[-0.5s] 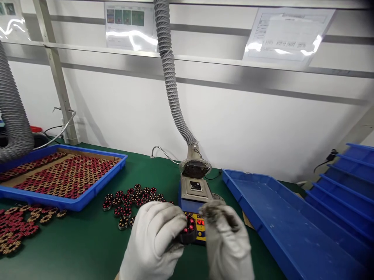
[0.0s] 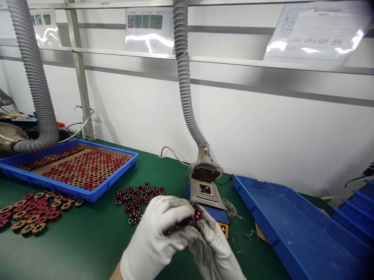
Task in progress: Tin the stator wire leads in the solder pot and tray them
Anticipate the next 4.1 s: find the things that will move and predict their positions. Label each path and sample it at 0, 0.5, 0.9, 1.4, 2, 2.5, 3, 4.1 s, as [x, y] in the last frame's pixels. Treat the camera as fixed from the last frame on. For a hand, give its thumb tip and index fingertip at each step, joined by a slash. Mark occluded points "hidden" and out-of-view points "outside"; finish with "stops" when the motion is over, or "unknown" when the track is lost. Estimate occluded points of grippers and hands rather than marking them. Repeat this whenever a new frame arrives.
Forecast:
black stator with red windings and wire leads: [195, 217] [189, 221] [188, 222] [186, 224] [188, 226] [190, 225] [195, 218] [187, 230]
left hand: [191, 229]/[194, 213] [179, 222]/[186, 216] [180, 221]/[187, 219] [171, 212]/[177, 214] [165, 212]/[172, 207] [163, 212]/[168, 211] [171, 214]/[177, 215] [183, 214]/[183, 199]
right hand: [199, 221]/[195, 203] [198, 222]/[192, 206] [194, 225]/[190, 208] [197, 223]/[189, 209] [200, 224]/[188, 212] [205, 228]/[196, 211] [191, 230]/[201, 209] [182, 235]/[194, 230]

